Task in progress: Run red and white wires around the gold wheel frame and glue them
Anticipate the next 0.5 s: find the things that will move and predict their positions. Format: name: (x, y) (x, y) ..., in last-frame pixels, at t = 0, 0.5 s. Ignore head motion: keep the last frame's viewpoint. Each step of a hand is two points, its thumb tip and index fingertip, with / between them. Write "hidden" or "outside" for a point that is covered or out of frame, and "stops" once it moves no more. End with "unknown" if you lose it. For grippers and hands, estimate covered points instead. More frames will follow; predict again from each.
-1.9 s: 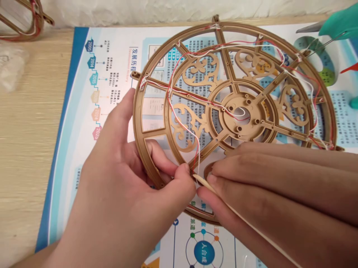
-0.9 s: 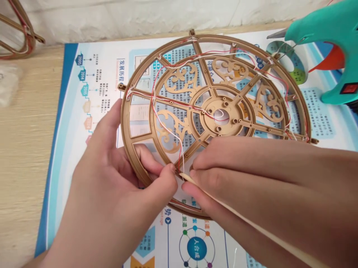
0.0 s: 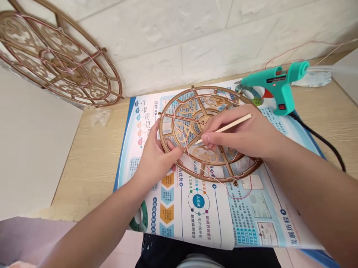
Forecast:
thin wooden stick: (223, 130) (248, 113)
left hand: (189, 148)/(169, 118) (180, 142)/(177, 143)
right hand: (197, 141)/(210, 145) (211, 111)/(226, 134)

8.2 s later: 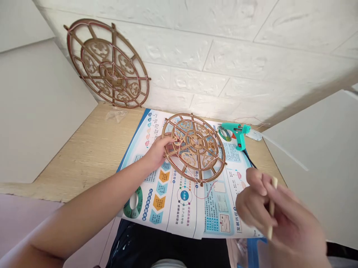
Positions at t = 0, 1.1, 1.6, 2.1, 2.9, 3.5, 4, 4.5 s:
small gold wheel frame with wires: (195, 145) (190, 145) (185, 134) (204, 130) (211, 138) (197, 136) (192, 139) (188, 146)
thin wooden stick: (272, 208) hidden (237, 187) stops
left hand: (178, 141)/(178, 137) (171, 135)/(176, 139) (164, 135)/(168, 135) (188, 170)/(187, 156) (181, 143)/(186, 139) (179, 142)/(181, 138) (172, 139)/(177, 138) unknown
right hand: (260, 182)/(250, 203) (195, 154)/(196, 158) (215, 149)/(220, 157) (243, 117)/(235, 118) unknown

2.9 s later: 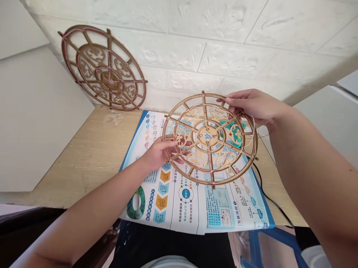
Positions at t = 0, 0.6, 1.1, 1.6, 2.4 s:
small gold wheel frame with wires: (209, 137) (196, 135) (191, 139) (188, 146) (173, 152)
left hand: (180, 143)/(185, 139) (178, 142)/(180, 138) (172, 140)/(176, 139) unknown

